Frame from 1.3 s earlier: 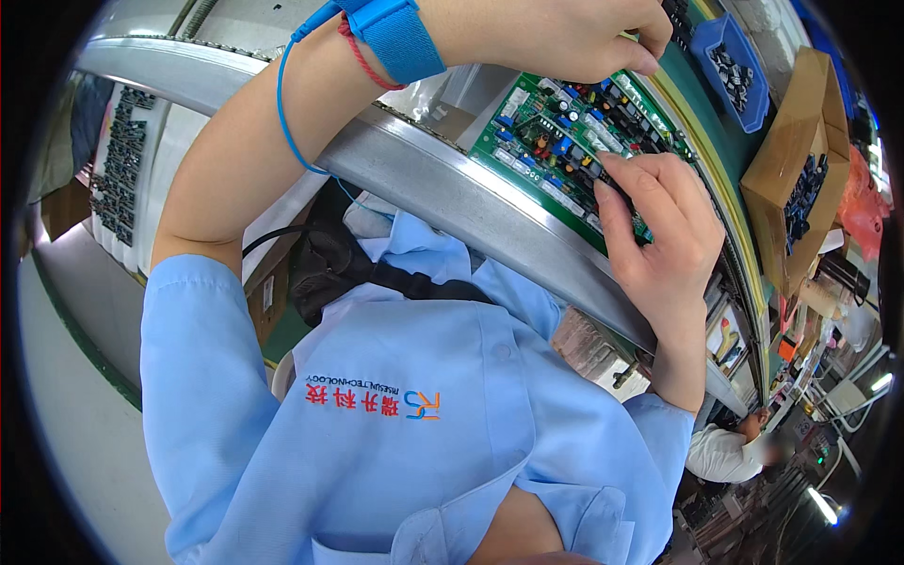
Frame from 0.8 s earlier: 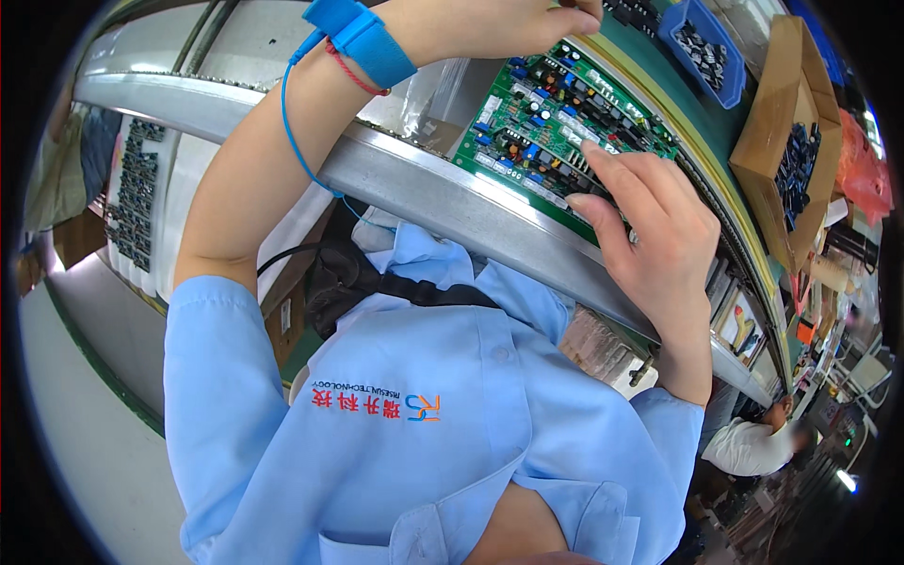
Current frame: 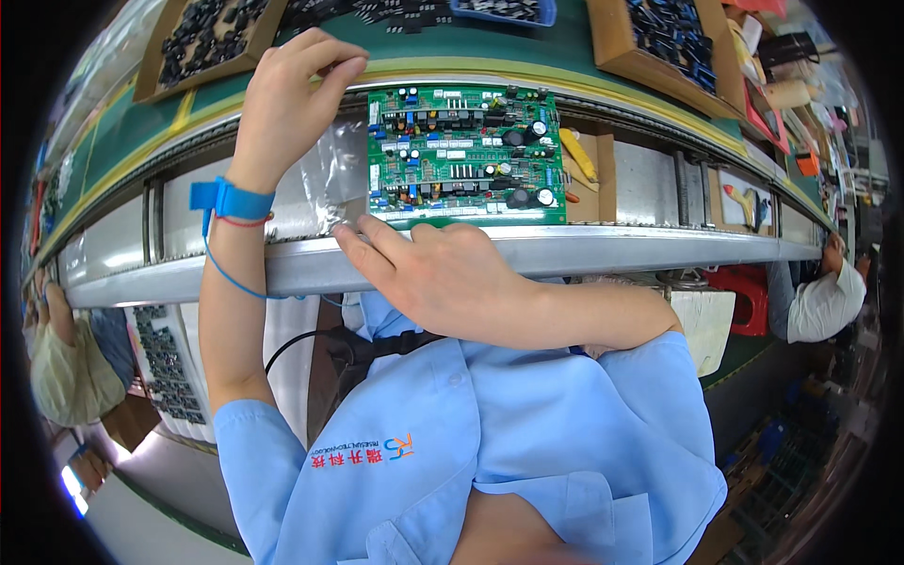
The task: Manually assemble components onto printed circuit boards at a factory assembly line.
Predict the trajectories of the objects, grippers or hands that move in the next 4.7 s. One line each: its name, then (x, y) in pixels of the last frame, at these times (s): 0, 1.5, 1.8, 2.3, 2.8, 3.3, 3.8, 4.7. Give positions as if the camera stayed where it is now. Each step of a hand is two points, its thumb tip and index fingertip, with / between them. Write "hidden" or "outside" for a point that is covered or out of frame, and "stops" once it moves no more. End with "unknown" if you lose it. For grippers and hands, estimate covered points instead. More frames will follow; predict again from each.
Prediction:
green populated circuit board: (465, 155) (728, 186) (739, 190) (751, 193) (763, 197) (753, 198) (747, 200) hidden
left hand: (361, 64)/(362, 58) (369, 92)/(369, 88) (369, 97)/(369, 93) (370, 108)/(375, 102) (382, 117)/(384, 110) (371, 120)/(374, 113) (375, 114)/(377, 111) (436, 148)/(432, 143)
right hand: (401, 269)/(355, 224) (708, 222)/(703, 206) (720, 211)/(717, 207) (738, 210)/(734, 209) (749, 212)/(747, 214) (775, 245)/(785, 238) (770, 239)/(779, 232) (709, 81)/(695, 53)

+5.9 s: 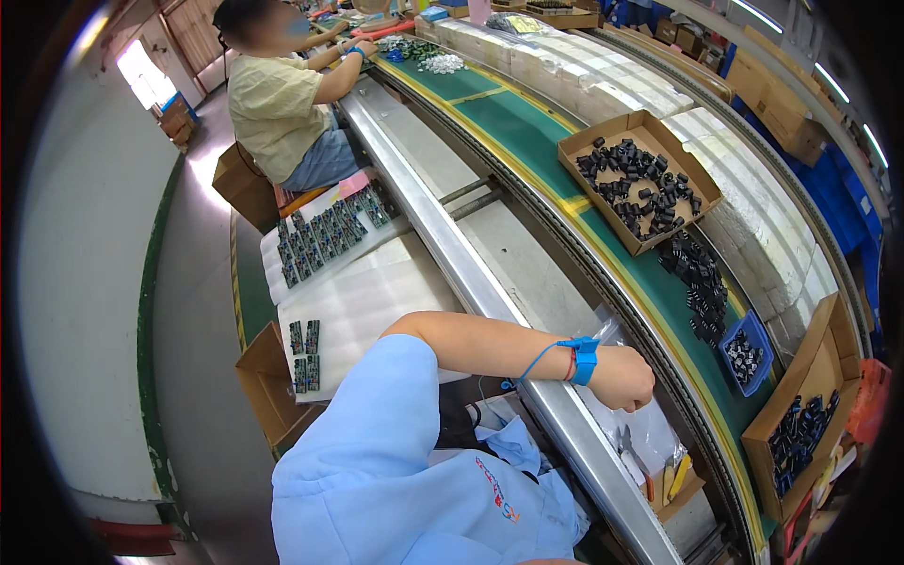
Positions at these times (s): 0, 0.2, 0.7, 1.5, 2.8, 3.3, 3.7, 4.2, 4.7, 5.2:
left hand: (625, 412)/(625, 407) (621, 412)/(621, 405) (594, 418)/(598, 406) (574, 377)/(578, 374) (570, 415)/(575, 398) (574, 414)/(580, 398) (571, 408)/(579, 395) (577, 408)/(579, 392) (579, 408)/(580, 391) (584, 409)/(588, 394)
right hand: outside outside (799, 524)/(806, 510) (679, 456)/(678, 448) (635, 487)/(645, 490) (642, 491)/(651, 491) (653, 482)/(656, 484) (660, 478)/(661, 474) (648, 482)/(650, 475) (645, 491)/(650, 486)

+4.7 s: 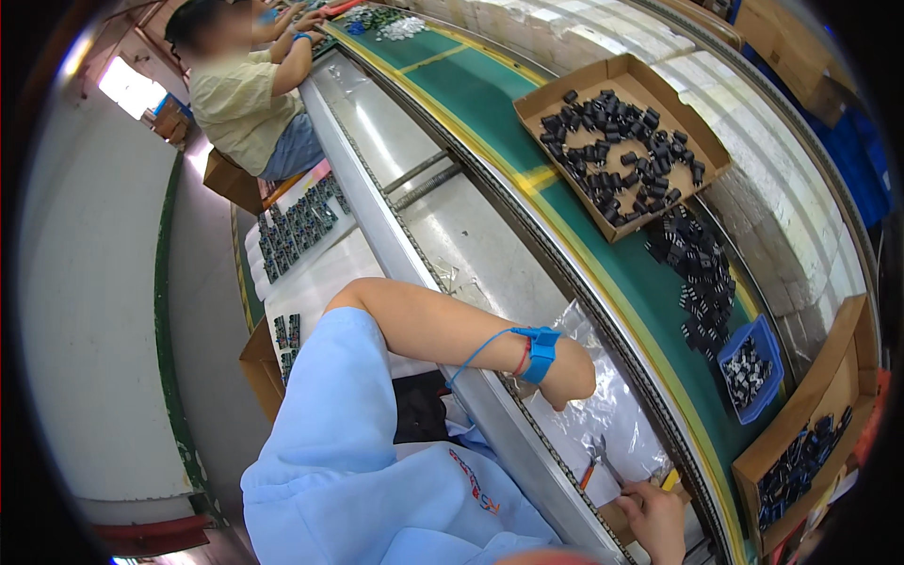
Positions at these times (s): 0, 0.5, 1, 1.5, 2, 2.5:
left hand: (554, 412)/(558, 392) (558, 414)/(565, 397) (525, 423)/(540, 403) (487, 429)/(501, 424) (471, 451)/(467, 441) (396, 407)/(394, 414)
right hand: (623, 500)/(629, 489) (621, 507)/(627, 501) (641, 498)/(649, 491) (658, 485)/(670, 472) (682, 504)/(689, 495) (605, 502)/(609, 497)

